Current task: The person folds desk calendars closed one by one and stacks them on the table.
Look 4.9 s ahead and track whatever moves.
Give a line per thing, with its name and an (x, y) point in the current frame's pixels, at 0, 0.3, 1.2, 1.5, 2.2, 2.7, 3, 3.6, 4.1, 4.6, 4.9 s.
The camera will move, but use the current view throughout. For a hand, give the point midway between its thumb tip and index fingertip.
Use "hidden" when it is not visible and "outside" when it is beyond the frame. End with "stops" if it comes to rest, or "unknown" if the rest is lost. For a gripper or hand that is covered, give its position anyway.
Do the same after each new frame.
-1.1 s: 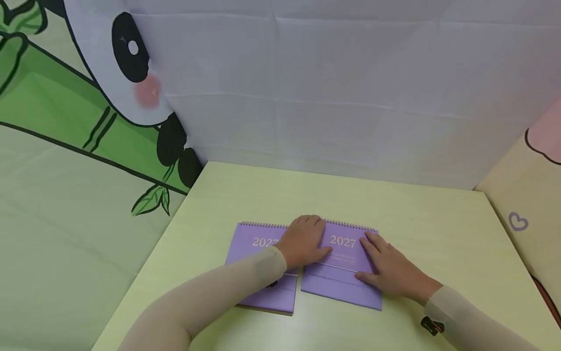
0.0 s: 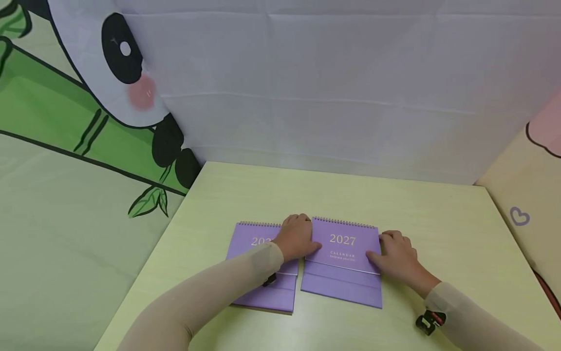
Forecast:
purple 2027 desk calendar: (343, 261) (343, 260) (346, 257) (347, 256) (346, 254) (343, 255) (340, 254) (336, 256) (333, 257) (328, 258) (324, 259)
left hand: (306, 240) (307, 242) (311, 234) (312, 230) (310, 226) (307, 228) (304, 226) (300, 229) (297, 228) (292, 228) (289, 231)
right hand: (364, 243) (366, 242) (372, 237) (373, 235) (372, 233) (368, 231) (365, 232) (361, 232) (357, 234) (351, 235) (347, 236)

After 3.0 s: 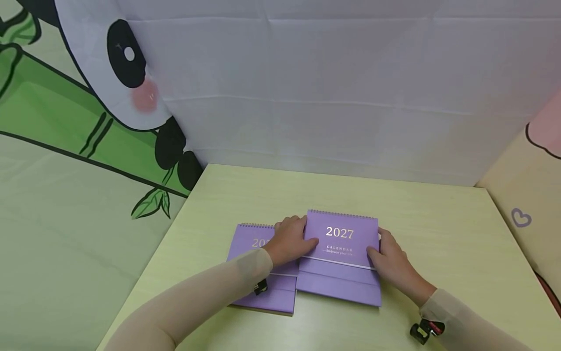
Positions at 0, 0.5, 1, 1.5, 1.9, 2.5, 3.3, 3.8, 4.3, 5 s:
purple 2027 desk calendar: (340, 256) (337, 258) (333, 259) (329, 260) (324, 261) (316, 261) (303, 261) (295, 260) (289, 264) (278, 267)
left hand: (304, 228) (301, 231) (297, 230) (293, 230) (290, 232) (282, 231) (270, 231) (264, 231) (257, 233) (249, 233)
right hand: (366, 234) (362, 234) (357, 236) (352, 237) (347, 238) (337, 238) (325, 239) (319, 239) (313, 243) (303, 250)

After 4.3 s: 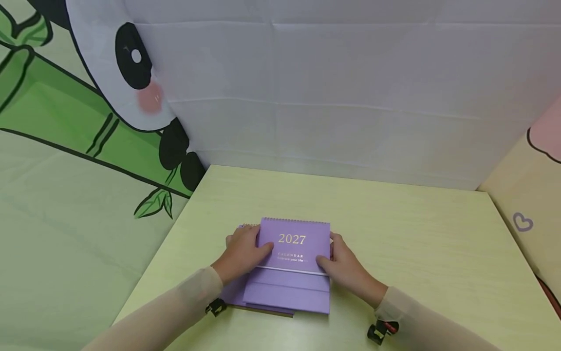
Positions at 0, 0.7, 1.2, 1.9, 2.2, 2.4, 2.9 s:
purple 2027 desk calendar: (290, 264) (280, 267) (270, 269) (262, 272) stops
left hand: (259, 234) (250, 233) (242, 237) (237, 246) stops
right hand: (314, 243) (304, 250) (296, 253) (288, 257) (285, 256) stops

